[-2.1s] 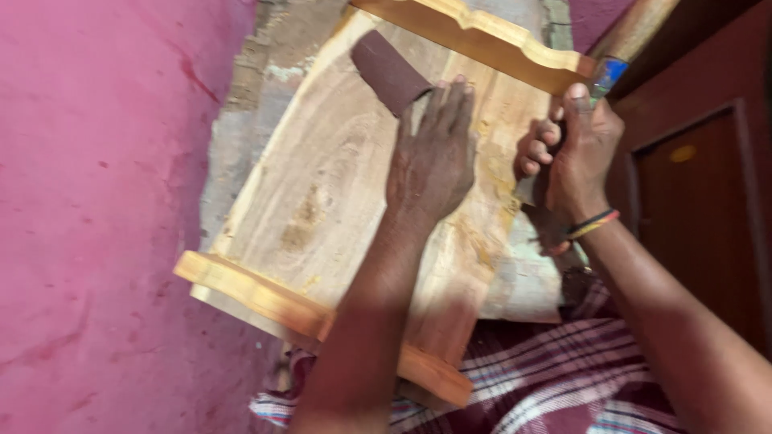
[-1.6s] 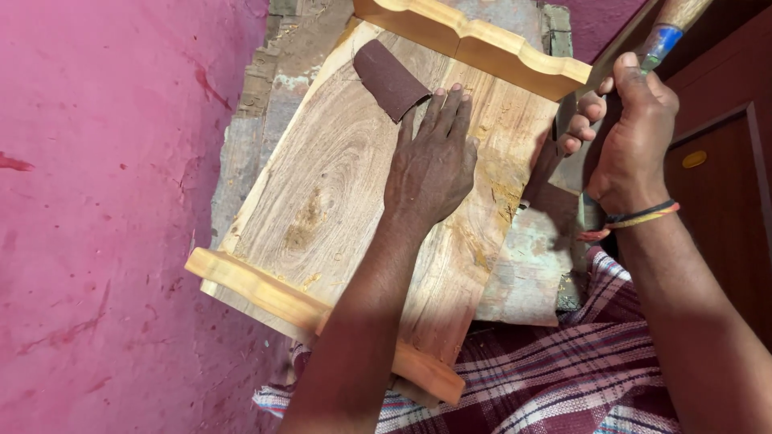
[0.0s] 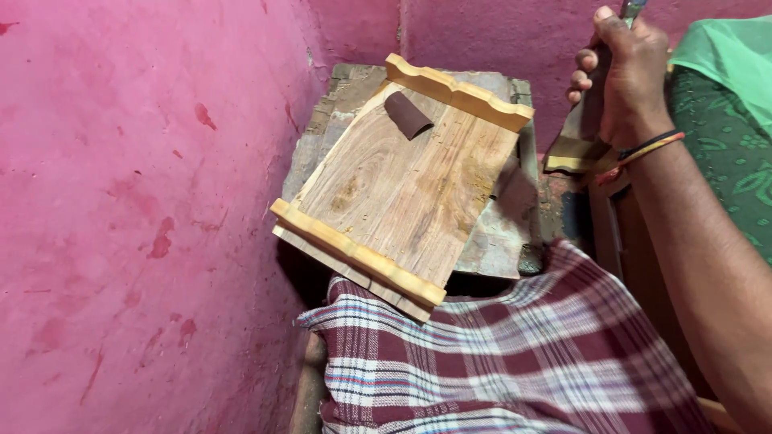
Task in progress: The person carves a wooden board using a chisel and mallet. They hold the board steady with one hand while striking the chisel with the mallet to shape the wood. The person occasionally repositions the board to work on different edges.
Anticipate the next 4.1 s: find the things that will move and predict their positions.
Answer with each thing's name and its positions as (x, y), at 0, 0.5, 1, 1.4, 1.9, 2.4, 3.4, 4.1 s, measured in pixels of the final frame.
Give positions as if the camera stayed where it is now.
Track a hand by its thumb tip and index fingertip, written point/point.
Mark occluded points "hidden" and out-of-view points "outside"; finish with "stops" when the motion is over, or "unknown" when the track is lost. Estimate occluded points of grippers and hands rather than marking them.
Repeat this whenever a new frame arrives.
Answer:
wooden-handled chisel with blue band: (625, 24) (540, 81) (566, 90) (570, 99) (527, 101) (535, 103) (540, 109) (529, 98)
left hand: (673, 415)/(666, 401) (563, 269)/(554, 260) (512, 213)/(471, 160) (502, 212)/(480, 176) (501, 234)/(469, 158) (494, 226)/(466, 155) stops
right hand: (601, 16)/(602, 39) (534, 77)/(520, 102) (564, 82)/(547, 104) (569, 91)/(550, 108) (520, 98)/(509, 117) (526, 99)/(517, 121) (530, 105)/(521, 130) (521, 91)/(513, 115)

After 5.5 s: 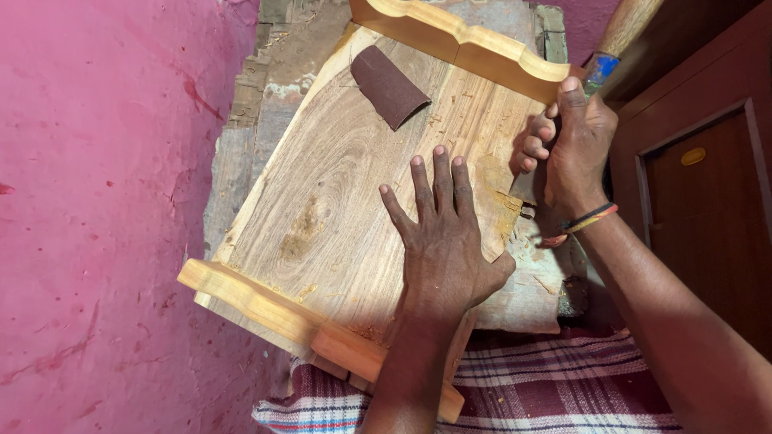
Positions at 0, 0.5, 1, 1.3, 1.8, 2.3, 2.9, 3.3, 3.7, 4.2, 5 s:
wooden-handled chisel with blue band: (590, 89) (570, 50) (560, 56) (571, 65) (573, 50) (571, 38) (567, 35) (583, 37) (585, 40) (588, 38) (565, 47)
right hand: (576, 78)/(556, 112) (556, 37)/(539, 75) (545, 45)/(531, 82) (554, 54)/(541, 94) (558, 39)/(543, 75) (558, 27)/(537, 63) (555, 24)/(531, 59) (568, 27)/(552, 57) (572, 27)/(554, 57) (576, 30)/(559, 51) (548, 35)/(533, 74)

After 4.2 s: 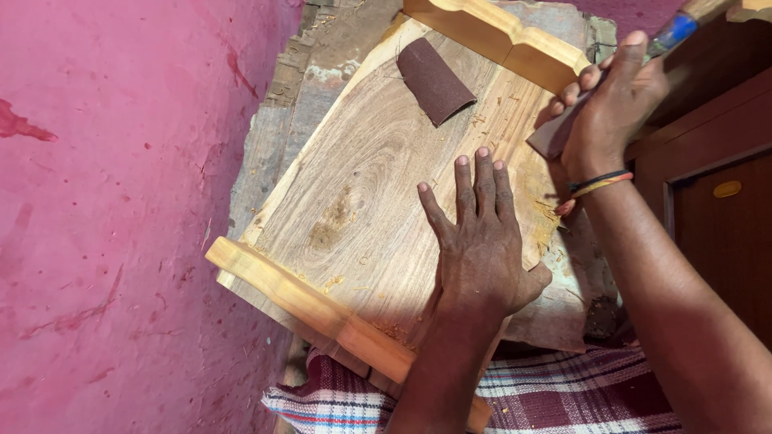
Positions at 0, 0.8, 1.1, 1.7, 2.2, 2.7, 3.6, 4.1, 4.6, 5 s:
wooden-handled chisel with blue band: (653, 51) (629, 58) (629, 96) (614, 69) (622, 76) (633, 85) (591, 62) (599, 70) (626, 99) (621, 79)
right hand: (641, 41)/(617, 62) (614, 43)/(589, 82) (616, 83)/(595, 119) (597, 58)/(583, 94) (605, 67)/(587, 100) (617, 72)/(594, 111) (575, 54)/(557, 90) (581, 63)/(564, 98) (607, 93)/(592, 130) (603, 70)/(584, 113)

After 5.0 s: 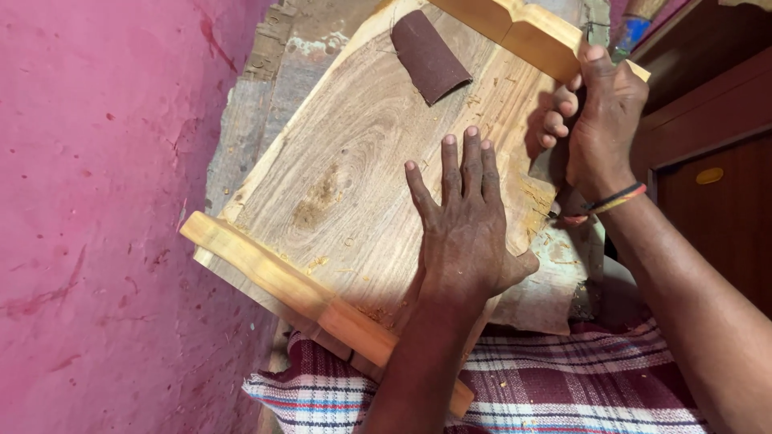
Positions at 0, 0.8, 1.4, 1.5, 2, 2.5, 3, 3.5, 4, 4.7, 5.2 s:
wooden-handled chisel with blue band: (619, 55) (613, 83) (610, 54) (606, 54) (609, 61) (616, 69) (610, 57) (602, 60) (601, 65) (615, 71) (617, 66)
right hand: (601, 45)/(580, 93) (598, 73)/(583, 114) (594, 45)/(572, 80) (592, 46)/(571, 84) (595, 51)/(579, 93) (600, 61)/(584, 102) (592, 50)/(579, 91) (586, 51)/(572, 93) (580, 59)/(570, 99) (600, 62)/(584, 104) (600, 58)/(582, 99)

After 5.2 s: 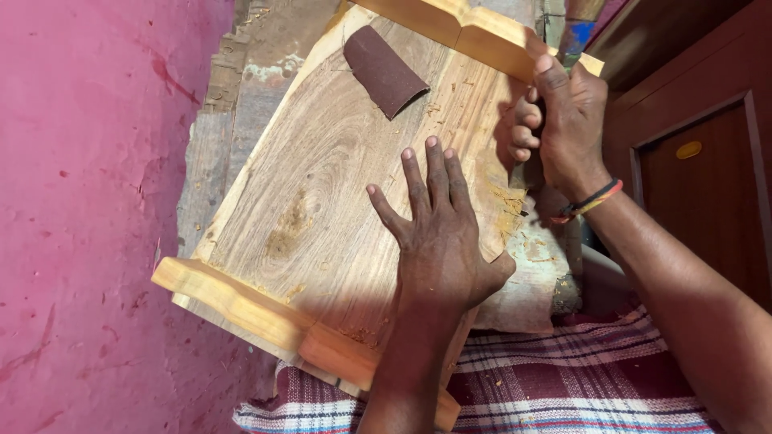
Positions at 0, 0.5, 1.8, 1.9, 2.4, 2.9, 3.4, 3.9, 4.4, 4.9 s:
wooden-handled chisel with blue band: (567, 63) (566, 60) (561, 61) (568, 58) (553, 66) (543, 65) (546, 69) (553, 62) (530, 67) (555, 63)
right hand: (548, 58)/(538, 98) (548, 56)/(541, 99) (545, 56)/(537, 97) (550, 53)/(539, 94) (530, 62)/(529, 97) (524, 67)/(525, 101) (523, 68)/(526, 101) (535, 59)/(529, 94) (512, 70)/(513, 106) (536, 61)/(531, 97)

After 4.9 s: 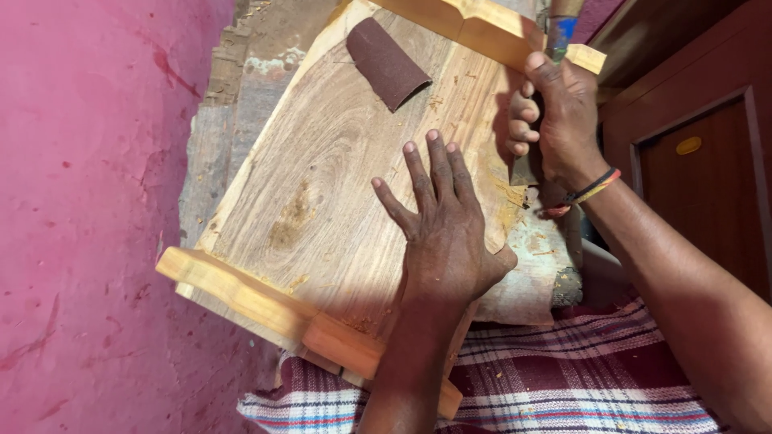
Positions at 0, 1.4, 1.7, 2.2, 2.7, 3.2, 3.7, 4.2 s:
wooden-handled chisel with blue band: (556, 58) (563, 59) (608, 70) (596, 67) (585, 67) (600, 63) (611, 62) (613, 75)
right hand: (537, 56)/(532, 92) (542, 58)/(537, 93) (596, 55)/(577, 86) (577, 55)/(563, 87) (565, 56)/(552, 89) (581, 51)/(568, 81) (594, 47)/(576, 81) (596, 60)/(581, 94)

